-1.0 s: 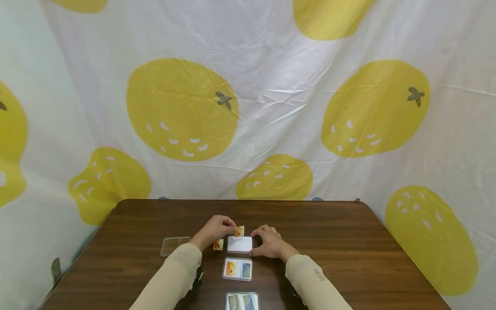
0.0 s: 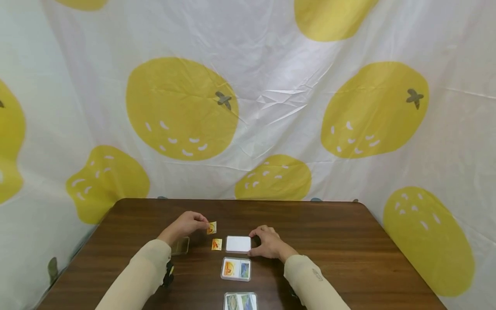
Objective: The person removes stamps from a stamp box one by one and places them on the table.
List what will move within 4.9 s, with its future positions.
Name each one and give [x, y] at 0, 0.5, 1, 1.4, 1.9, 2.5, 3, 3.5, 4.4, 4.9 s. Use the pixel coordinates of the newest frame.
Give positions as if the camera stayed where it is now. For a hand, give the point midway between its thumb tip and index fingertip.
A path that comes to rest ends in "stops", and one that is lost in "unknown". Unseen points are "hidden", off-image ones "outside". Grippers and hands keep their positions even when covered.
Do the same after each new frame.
orange and yellow stamp: [212, 228] [206, 235] [205, 239] [205, 241] stops
left hand: [213, 222] [208, 229] [208, 232] [208, 235] [207, 235] [207, 235] [207, 234] [203, 228] [180, 236] [178, 241]

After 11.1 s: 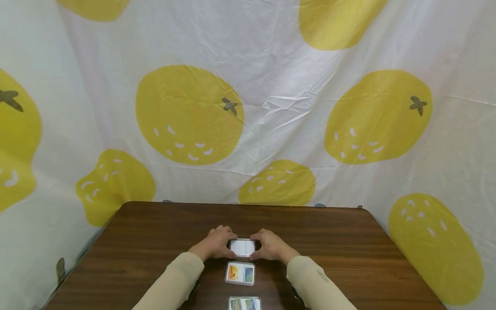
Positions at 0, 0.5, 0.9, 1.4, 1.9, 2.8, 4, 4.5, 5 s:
left hand: [240, 243] [240, 243] [240, 244] [240, 243] [240, 243] [240, 242] [230, 236] [231, 243] [234, 256]
right hand: [253, 244] [252, 244] [252, 244] [252, 244] [252, 244] [253, 241] [261, 238] [261, 245] [257, 258]

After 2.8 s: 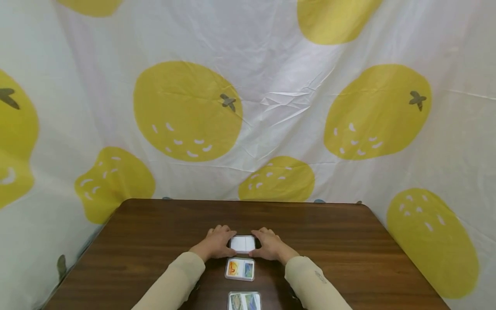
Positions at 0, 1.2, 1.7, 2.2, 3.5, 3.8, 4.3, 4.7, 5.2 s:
left hand: [240, 238] [230, 232] [231, 240] [234, 252] [237, 260] stops
right hand: [253, 237] [261, 235] [261, 241] [257, 254] [252, 262] stops

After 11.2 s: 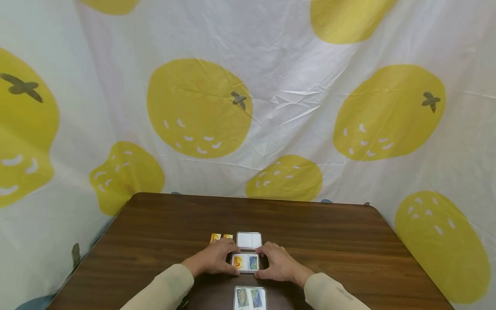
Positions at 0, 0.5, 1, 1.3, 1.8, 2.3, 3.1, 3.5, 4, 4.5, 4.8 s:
clear plastic box lid: [246, 263] [245, 262] [244, 260] [242, 259] [234, 257] [218, 254] [191, 252] [177, 252] [175, 257] stops
left hand: [243, 258] [243, 256] [241, 255] [239, 253] [233, 251] [219, 249] [193, 247] [181, 248] [179, 248] [195, 237] [204, 237]

